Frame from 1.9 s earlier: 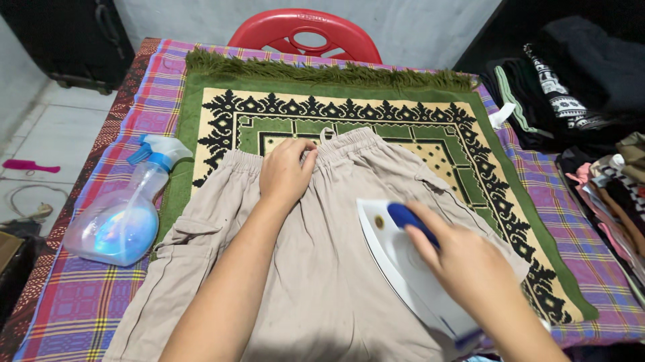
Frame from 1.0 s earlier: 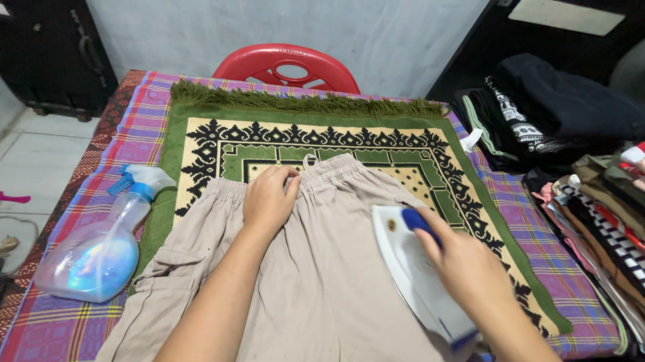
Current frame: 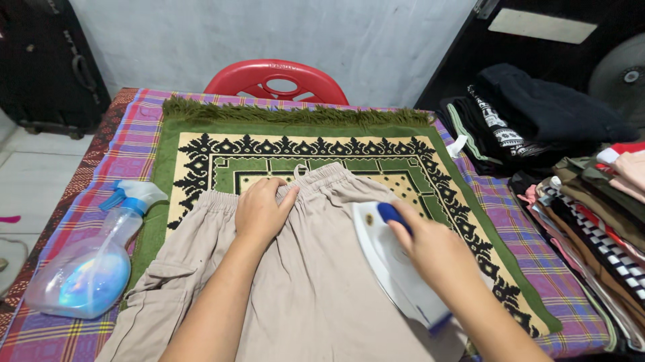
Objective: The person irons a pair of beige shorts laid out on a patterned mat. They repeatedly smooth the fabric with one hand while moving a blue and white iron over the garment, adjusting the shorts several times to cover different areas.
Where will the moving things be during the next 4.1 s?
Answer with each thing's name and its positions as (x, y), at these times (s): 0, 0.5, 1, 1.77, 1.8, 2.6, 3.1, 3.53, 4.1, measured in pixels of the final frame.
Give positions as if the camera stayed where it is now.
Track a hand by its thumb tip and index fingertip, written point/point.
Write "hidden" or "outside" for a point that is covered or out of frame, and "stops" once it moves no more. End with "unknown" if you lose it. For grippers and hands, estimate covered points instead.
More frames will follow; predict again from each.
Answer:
blue and white iron: (403, 259) (430, 296) (378, 244) (398, 261) (391, 257) (403, 279) (406, 293) (391, 298) (407, 331)
right hand: (392, 224)/(397, 203) (418, 266)/(417, 234) (363, 205)/(366, 184) (388, 223)/(394, 203) (380, 217)/(387, 200) (393, 247)/(393, 222) (396, 264)/(398, 237) (378, 270)/(380, 241) (407, 320)/(400, 284)

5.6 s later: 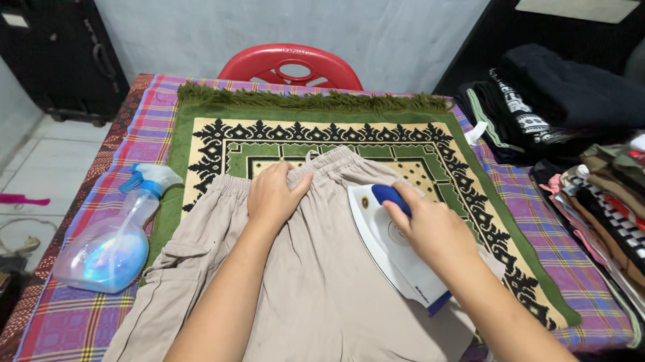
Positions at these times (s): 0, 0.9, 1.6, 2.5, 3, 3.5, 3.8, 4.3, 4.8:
blue and white iron: (400, 244) (450, 228) (471, 259) (565, 321) (594, 273) (626, 283) stops
beige shorts: (302, 266) (302, 266) (302, 266) (302, 266) (314, 261) (323, 251) (390, 194) (384, 205) (372, 214)
left hand: (310, 177)/(291, 173) (310, 176)/(291, 172) (310, 178)/(291, 174) (323, 190)/(297, 171) (320, 205)/(295, 173) (314, 215)/(307, 180) (368, 136)/(349, 104) (294, 170)/(273, 177) (277, 181)/(262, 169)
right hand: (387, 207)/(397, 189) (401, 208)/(410, 191) (395, 271)/(395, 243) (562, 328)/(575, 308) (558, 246)/(571, 237) (467, 241)/(471, 240) (549, 124)/(562, 127) (467, 253)/(474, 256) (460, 273)/(473, 274)

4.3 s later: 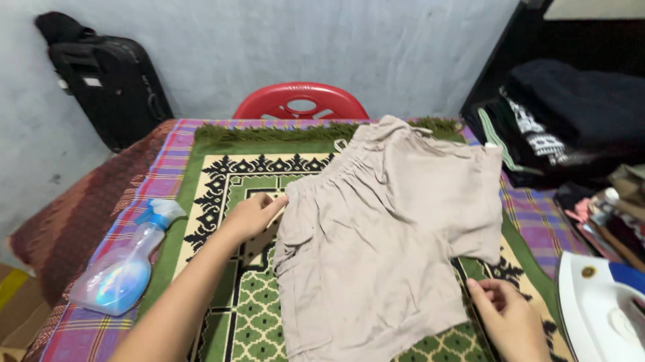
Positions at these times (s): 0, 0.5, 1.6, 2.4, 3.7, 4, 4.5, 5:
beige shorts: (388, 231) (373, 243) (369, 233) (375, 238) stops
clear spray bottle with blue trigger: (121, 267) (121, 267) (121, 267) (160, 271) outside (204, 352) (126, 250) (130, 261)
left hand: (284, 199)/(269, 206) (270, 211)/(259, 200) (251, 222)/(246, 203) (197, 219)/(170, 194) outside/(307, 305) (246, 347)/(223, 276) (215, 209)/(174, 185) (272, 209)/(251, 186)
right hand: (469, 285)/(481, 288) (459, 308)/(477, 310) (327, 360)/outside (444, 307)/(466, 284) (477, 327)/(471, 307) (483, 320)/(471, 308) (370, 315)/(387, 278) (369, 313)/(384, 278)

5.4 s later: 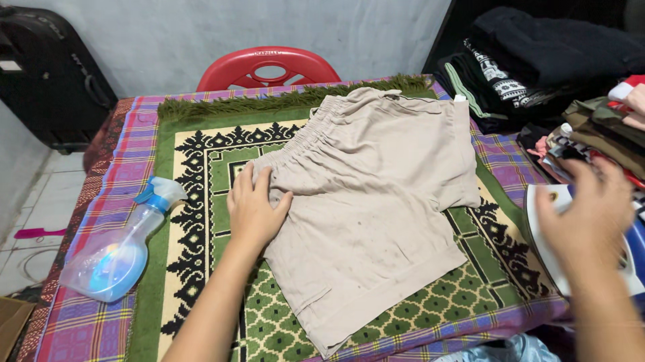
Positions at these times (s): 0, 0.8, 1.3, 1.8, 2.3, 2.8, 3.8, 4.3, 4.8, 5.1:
blue and white iron: (574, 241) (588, 242) (485, 266) (368, 266) (224, 234) (341, 275) (364, 239) (365, 229) (375, 235) (382, 227)
left hand: (290, 194)/(268, 166) (282, 197)/(262, 174) (315, 205)/(309, 185) (362, 276)/(326, 190) (194, 270)/(207, 182) (342, 270)/(364, 240) (381, 217)/(381, 208) (382, 204)/(380, 198) (403, 218)/(401, 210) (415, 204)/(415, 199)
right hand: (538, 191)/(571, 172) (584, 196)/(600, 203) (561, 224)/(526, 204) (380, 244)/(360, 209) (455, 228)/(459, 219) (446, 236)/(454, 245) (451, 230)/(457, 240) (452, 229)/(456, 238) (456, 224)/(459, 234) (470, 219)/(467, 230)

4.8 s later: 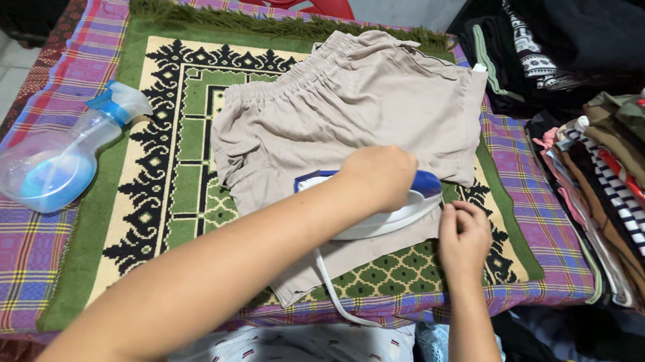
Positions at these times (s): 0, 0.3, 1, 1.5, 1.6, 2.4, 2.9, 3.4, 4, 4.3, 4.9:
blue and white iron: (371, 203) (385, 194) (393, 215) (351, 236) (356, 233) (401, 252) (353, 193) (350, 200) (348, 222) (347, 217) (320, 200)
left hand: (398, 192)/(397, 183) (415, 180)/(415, 174) (433, 206)/(434, 205) (377, 231)/(381, 225) (384, 224)/(386, 220) (455, 232)/(442, 179) (380, 139)/(358, 114) (384, 162)/(371, 147) (377, 192)/(364, 192) (377, 185)/(363, 188) (342, 167)/(332, 166)
right hand: (448, 209)/(448, 220) (465, 207)/(458, 217) (498, 213)/(491, 208) (499, 214)/(490, 208) (498, 213)/(489, 207) (499, 210)/(492, 205) (499, 210)/(496, 206) (491, 208)/(488, 205) (485, 220)/(480, 220) (482, 215)/(478, 217) (553, 214)/(556, 230)

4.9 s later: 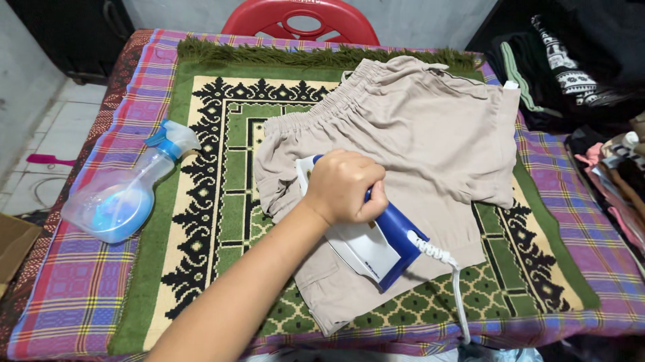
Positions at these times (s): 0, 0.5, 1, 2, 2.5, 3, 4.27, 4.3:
blue and white iron: (358, 219) (357, 217) (371, 225) (391, 216) (423, 244) (437, 244) (458, 221) (460, 223)
left hand: (379, 188)/(369, 187) (379, 181)/(370, 182) (387, 198)/(382, 194) (404, 185)/(397, 184) (443, 227)/(440, 222) (465, 234)/(457, 229) (483, 198)/(478, 196) (484, 201)/(478, 199)
right hand: (601, 231)/(606, 248) (590, 117)/(598, 114) (435, 172)/(447, 165) (449, 153)/(455, 152) (439, 150)/(437, 147) (422, 152)/(424, 150) (511, 140)/(505, 139) (510, 140)/(505, 140)

